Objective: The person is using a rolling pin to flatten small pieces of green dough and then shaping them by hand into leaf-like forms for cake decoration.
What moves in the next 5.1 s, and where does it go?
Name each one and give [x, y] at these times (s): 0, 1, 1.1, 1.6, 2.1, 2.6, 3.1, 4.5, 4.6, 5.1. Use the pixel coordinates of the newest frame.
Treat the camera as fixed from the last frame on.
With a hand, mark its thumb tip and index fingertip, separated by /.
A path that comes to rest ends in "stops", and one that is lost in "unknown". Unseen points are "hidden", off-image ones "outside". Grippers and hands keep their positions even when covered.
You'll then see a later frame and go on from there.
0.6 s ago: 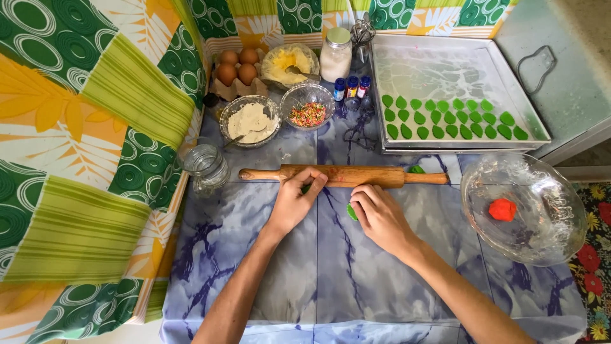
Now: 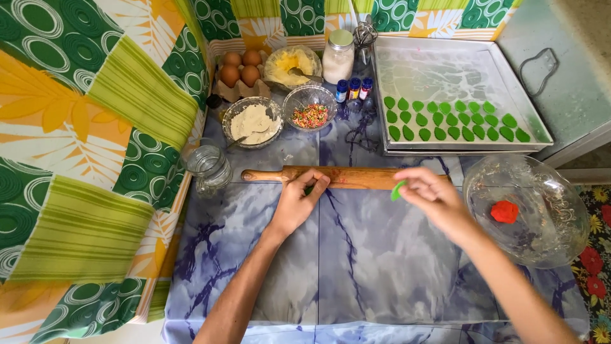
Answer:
green dough leaf: [397, 189] [505, 94] [507, 94] [502, 89] [505, 91] [502, 99] [500, 101] stops
crumpled green dough scrap: [308, 190] [310, 192] [311, 191] [311, 192] [311, 192] [310, 192] [311, 192] [312, 191] [313, 191] [340, 204]
left hand: [325, 177]/[330, 185] [328, 181]/[329, 187] [328, 182]/[329, 187] [328, 182]/[328, 188] [328, 182]/[328, 188] [327, 182]/[328, 187] [327, 182]/[328, 188] [329, 182]/[329, 187] [329, 182]/[330, 188] [337, 208]/[347, 191]
right hand: [402, 190]/[396, 178] [518, 98]/[505, 93] [520, 100]/[506, 95] [515, 97]/[508, 84] [516, 95]/[511, 83] [512, 102]/[508, 92] [510, 103]/[506, 95] [524, 111]/[504, 109] [524, 117]/[505, 115] [514, 120]/[507, 104]

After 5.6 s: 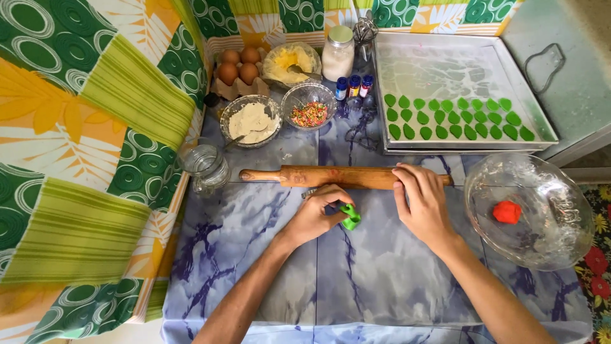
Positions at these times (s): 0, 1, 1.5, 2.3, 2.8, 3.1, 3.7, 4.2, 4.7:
wooden rolling pin: [342, 177] [342, 177] [342, 177] [344, 178] [343, 178] [344, 189] [345, 191] [344, 192] [343, 199]
small metal cutter: [308, 194] [308, 194] [308, 194] hidden hidden [303, 161] [315, 148] [324, 138] [341, 138]
left hand: [350, 216]/[355, 202] [359, 223]/[358, 220] [355, 227]/[358, 219] [354, 217]/[336, 207] [311, 189]/[313, 192] [296, 159]/[293, 163] [307, 146]/[300, 149] [332, 136]/[333, 147] [278, 161]/[273, 169]
right hand: [397, 181]/[393, 169] [407, 179]/[402, 172] [410, 177]/[403, 173] [411, 175]/[405, 172] [414, 172]/[410, 170] [411, 174]/[406, 173] [409, 175]/[405, 174] [409, 177]/[405, 177] [417, 171]/[414, 169]

